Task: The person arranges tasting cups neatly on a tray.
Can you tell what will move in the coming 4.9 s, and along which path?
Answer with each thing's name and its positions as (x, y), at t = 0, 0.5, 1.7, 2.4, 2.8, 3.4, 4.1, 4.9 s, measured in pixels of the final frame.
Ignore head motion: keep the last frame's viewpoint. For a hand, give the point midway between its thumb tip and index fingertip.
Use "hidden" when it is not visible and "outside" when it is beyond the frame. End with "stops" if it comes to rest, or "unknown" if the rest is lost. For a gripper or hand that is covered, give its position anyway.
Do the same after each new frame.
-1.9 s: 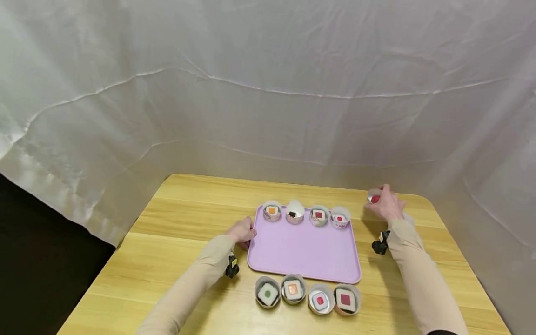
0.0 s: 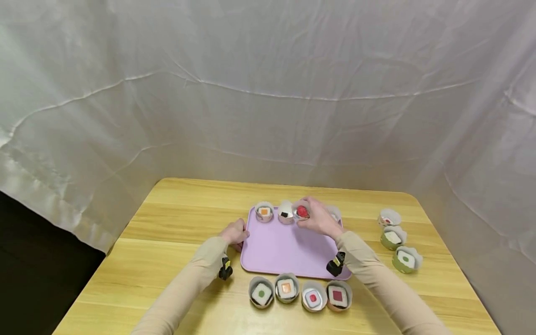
tasting cup with red-topped sushi: (302, 212) (285, 216) (266, 224) (263, 225) (262, 229) stops
right hand: (298, 216) (281, 220) (264, 224) (262, 226) (260, 227) (260, 227) (260, 227) (266, 225)

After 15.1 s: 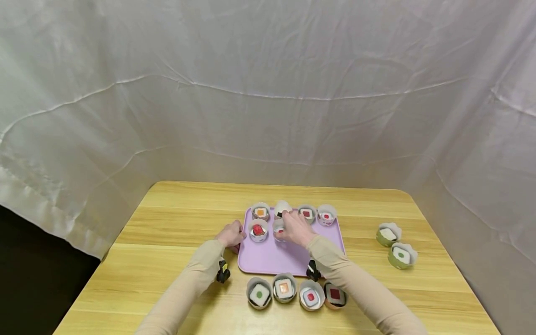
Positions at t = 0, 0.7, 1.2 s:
right hand: (282, 230) (281, 227) (295, 222)

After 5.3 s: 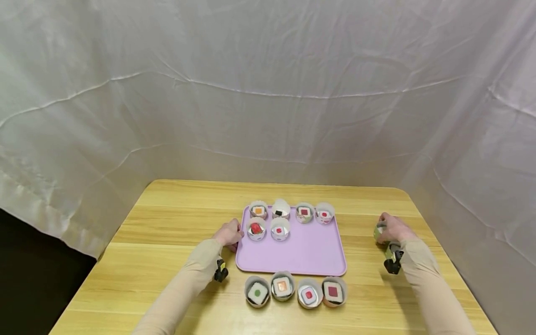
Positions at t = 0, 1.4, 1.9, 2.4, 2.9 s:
green cup with white sushi: (382, 231) (374, 223) (367, 217) (356, 215) (337, 219)
right hand: (381, 233) (370, 224) (364, 217) (354, 215) (335, 219)

